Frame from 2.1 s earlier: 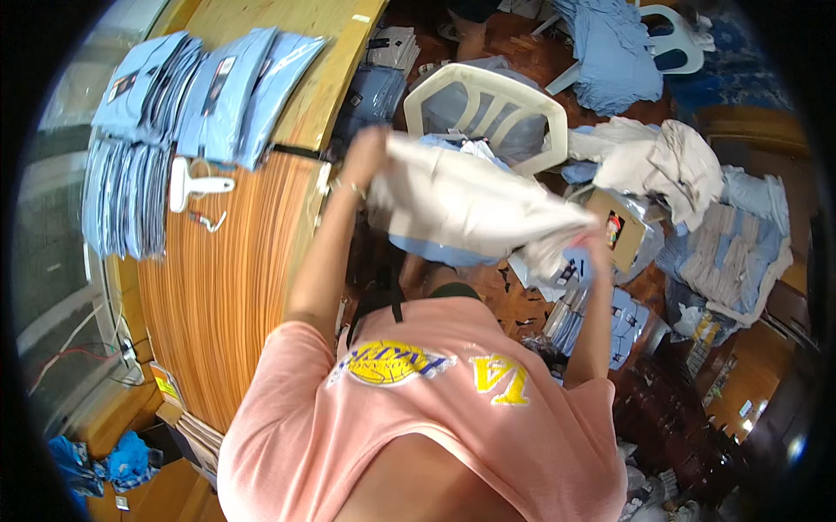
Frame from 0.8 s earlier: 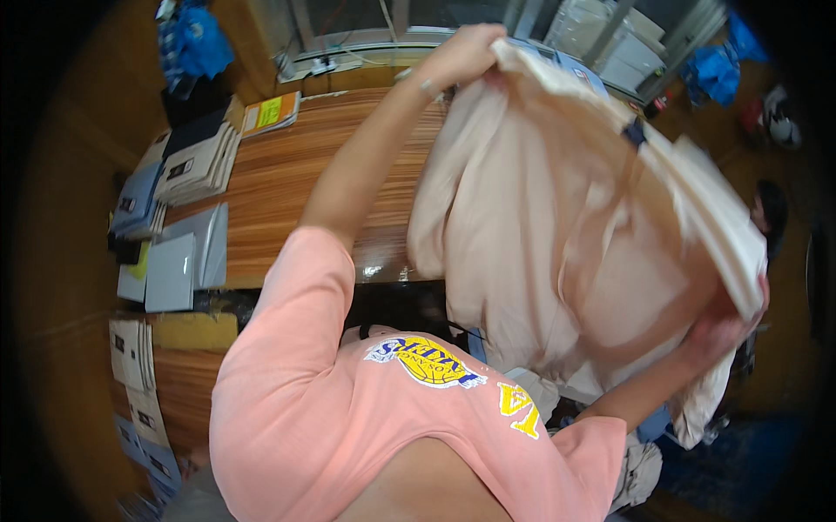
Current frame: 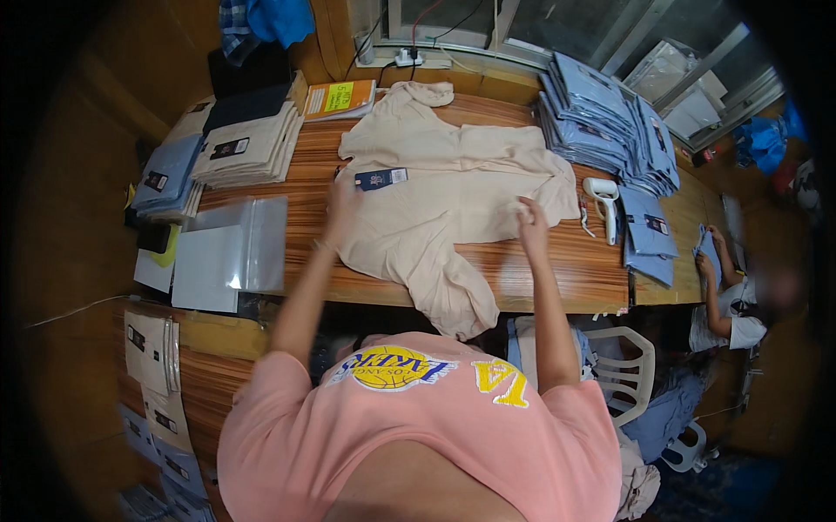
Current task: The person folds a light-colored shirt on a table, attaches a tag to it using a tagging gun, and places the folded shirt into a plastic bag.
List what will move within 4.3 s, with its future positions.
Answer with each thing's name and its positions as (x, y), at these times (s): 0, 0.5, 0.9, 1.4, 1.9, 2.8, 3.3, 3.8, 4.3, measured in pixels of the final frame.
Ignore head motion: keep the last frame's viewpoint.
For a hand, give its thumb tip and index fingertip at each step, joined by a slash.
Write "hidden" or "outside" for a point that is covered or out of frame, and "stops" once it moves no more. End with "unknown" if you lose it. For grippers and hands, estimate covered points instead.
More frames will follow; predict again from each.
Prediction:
beige long-sleeved shirt: (444, 189) (420, 198) (427, 216) (422, 223) (425, 221) (425, 215) (426, 218) (421, 217) (403, 217)
red-handled thread snips: (584, 215) (584, 215) (584, 215) (584, 215) (584, 215) (580, 210) (578, 214) (498, 159) (361, 136)
navy hang tag: (380, 179) (380, 179) (380, 179) (330, 147) hidden hidden hidden hidden hidden
left hand: (362, 192)/(352, 174) (320, 241)/(314, 215) (359, 264)/(351, 238) (308, 225)/(300, 200) (338, 162)/(329, 159) (356, 152)/(355, 149) (349, 151)/(350, 153) (341, 147)/(344, 151) (353, 142)/(354, 147)
right hand: (515, 210)/(519, 196) (524, 253)/(537, 244) (538, 277)/(529, 260) (553, 265)/(548, 252) (509, 178)/(512, 165) (576, 224)/(586, 219) (581, 224)/(586, 216) (492, 165)/(499, 152) (363, 142)/(370, 132)

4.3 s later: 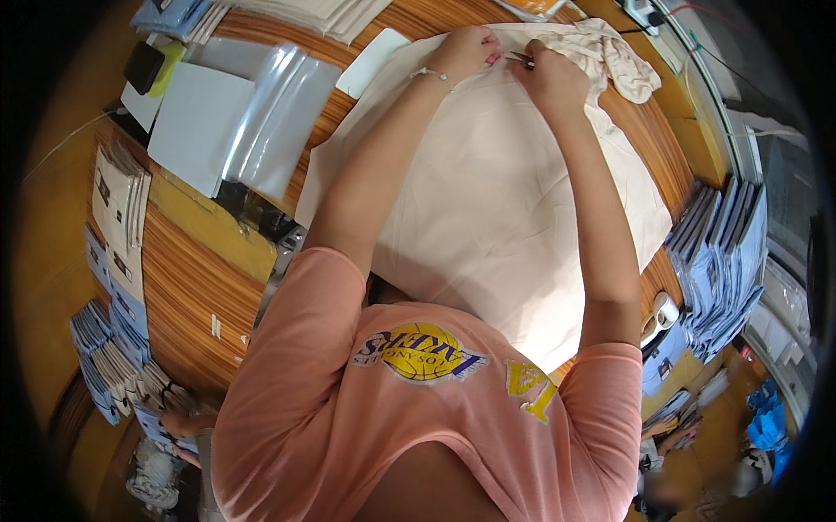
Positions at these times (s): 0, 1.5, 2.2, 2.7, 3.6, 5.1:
beige long-sleeved shirt: (490, 196) (511, 190) (528, 189) (531, 206) (540, 250) (469, 305)
red-handled thread snips: (519, 59) (652, 294) (648, 300) stops
left hand: (499, 47)/(496, 52) (362, 64)/(360, 50) outside (440, 3)/outside (388, 177)/(384, 139) (240, 150)/(228, 131)
right hand: (515, 66)/(533, 59) (646, 286)/(654, 285) (634, 183)/(644, 173) (612, 220)/(634, 213) (537, 331)/(570, 328) (514, 276)/(526, 252)

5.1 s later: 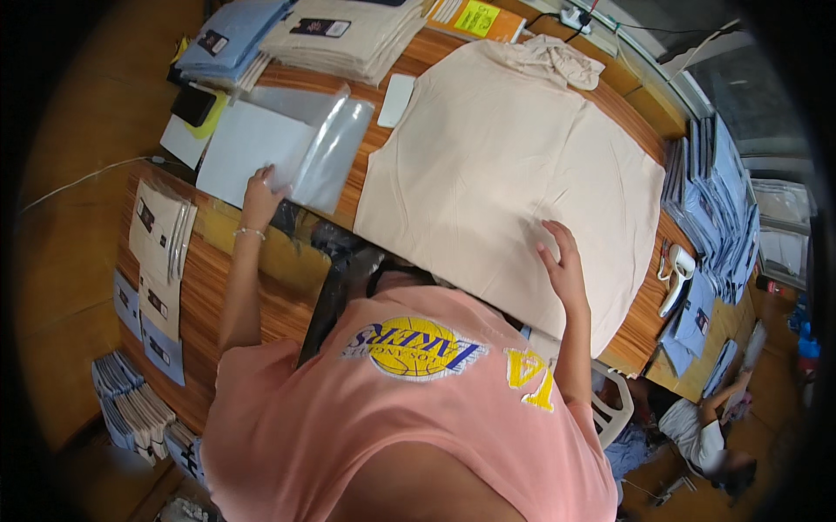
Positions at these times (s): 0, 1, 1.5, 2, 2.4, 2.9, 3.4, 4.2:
beige long-sleeved shirt: (509, 189) (509, 189) (509, 189) (509, 189) (509, 189) (509, 189) (537, 197) (534, 216)
cardboard insert sheet: (251, 154) (494, 185) (462, 155) (458, 158) (456, 159) (455, 161) (516, 165) (516, 165)
left hand: (286, 182)/(273, 167) (397, 120)/(403, 109) (388, 118)/(390, 100) (431, 201)/(435, 171) (430, 198)/(432, 171) (425, 197)/(428, 171) (427, 293)/(418, 294) (385, 238)/(397, 232)
right hand: (541, 246)/(545, 224) (541, 224)/(548, 205) (507, 193)/(519, 180) (509, 190)/(537, 167) (501, 200)/(517, 173) (498, 200)/(514, 171) (533, 331)/(530, 329) (571, 356)/(573, 354)

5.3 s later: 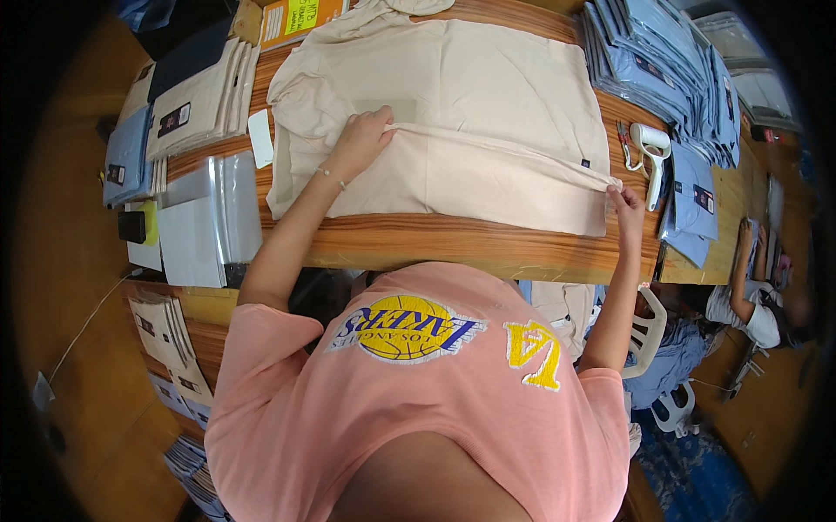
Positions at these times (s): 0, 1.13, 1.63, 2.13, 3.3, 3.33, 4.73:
beige long-sleeved shirt: (444, 137) (456, 161) (407, 171) (389, 158) (423, 164) (425, 165) (483, 157)
red-handled thread snips: (623, 141) (623, 141) (623, 141) (623, 141) (623, 141) (623, 141) (598, 187)
left hand: (393, 131)/(389, 124) (396, 164)/(398, 145) (334, 154)/(325, 145) (316, 194)/(302, 177) (321, 193)/(353, 186) (320, 193)/(350, 186) (560, 186)/(560, 176)
right hand: (612, 186)/(611, 190) (565, 219)/(580, 198) (434, 145)/(427, 136) (312, 61)/(321, 53) (526, 225)/(520, 209) (523, 225)/(518, 210) (595, 181)/(597, 170)

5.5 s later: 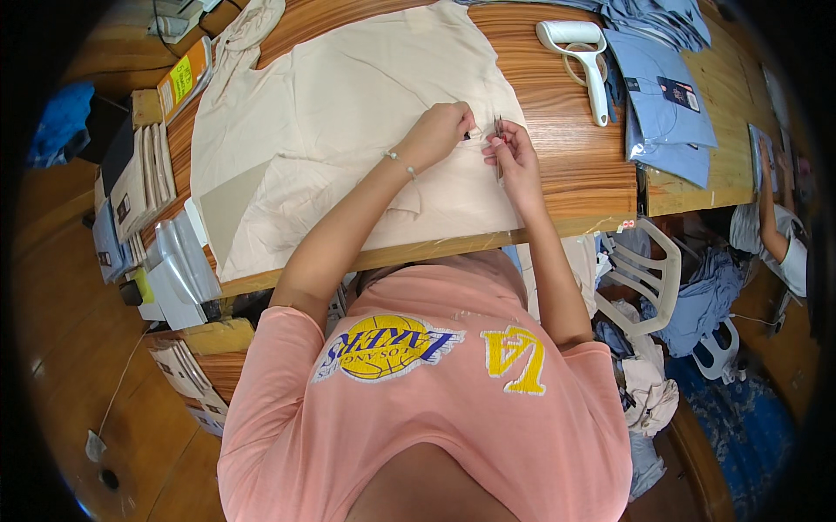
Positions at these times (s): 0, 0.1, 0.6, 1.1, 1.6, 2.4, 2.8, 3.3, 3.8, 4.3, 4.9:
beige long-sleeved shirt: (359, 137) (359, 139) (358, 142) (358, 142) (351, 153) (357, 150) stops
red-handled thread snips: (499, 141) (499, 139) (498, 140) (500, 127) (501, 128) (534, 122) (501, 125) (508, 151) stops
left hand: (471, 124)/(466, 126) (471, 123)/(466, 125) (470, 123)/(467, 124) (471, 115)/(466, 122) (484, 115)/(476, 116) (505, 173)/(501, 169) (472, 115)/(468, 110) (479, 141)/(479, 138) (476, 136)/(473, 133) (480, 134)/(474, 136) (485, 133)/(476, 135)
right hand: (494, 138)/(495, 124) (493, 138)/(495, 124) (494, 137)/(495, 122) (496, 133)/(497, 120) (493, 131)/(513, 119) (522, 124)/(540, 115) (490, 129)/(495, 121) (493, 147)/(497, 140) stops

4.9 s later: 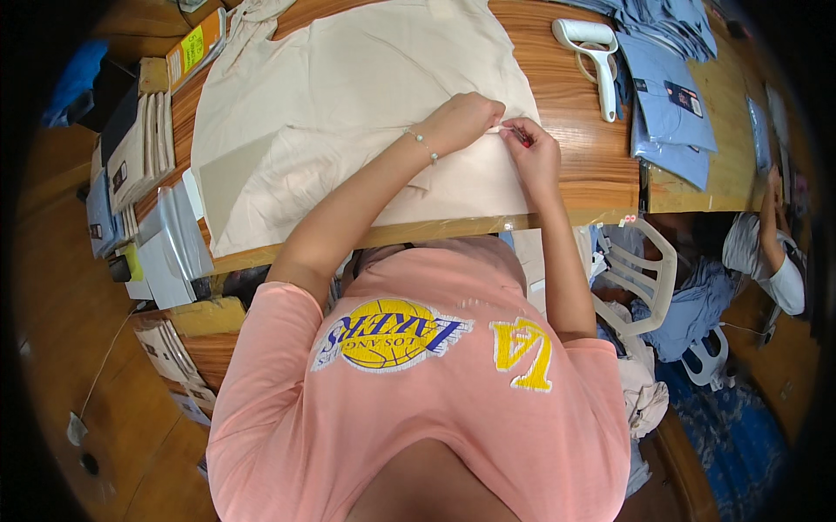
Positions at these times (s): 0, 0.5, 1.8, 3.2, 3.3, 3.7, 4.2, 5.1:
beige long-sleeved shirt: (366, 120) (364, 128) (326, 138) (340, 176) (345, 173) (349, 176) stops
red-handled thread snips: (521, 136) (546, 121) (559, 54) stops
left hand: (497, 119)/(488, 120) (492, 236)/(508, 223) (243, 146)/(228, 136) (213, 219)/(223, 212) (212, 221)/(224, 215) (225, 230)/(223, 221) (319, 232)/(314, 224) (319, 220)/(308, 212)
right hand: (504, 132)/(507, 126) (526, 104)/(532, 93) (496, 184)/(515, 153) (558, 170)/(560, 166) (557, 172)/(558, 163) (549, 184)/(547, 163) (538, 201)/(532, 192) (539, 175)/(542, 165)

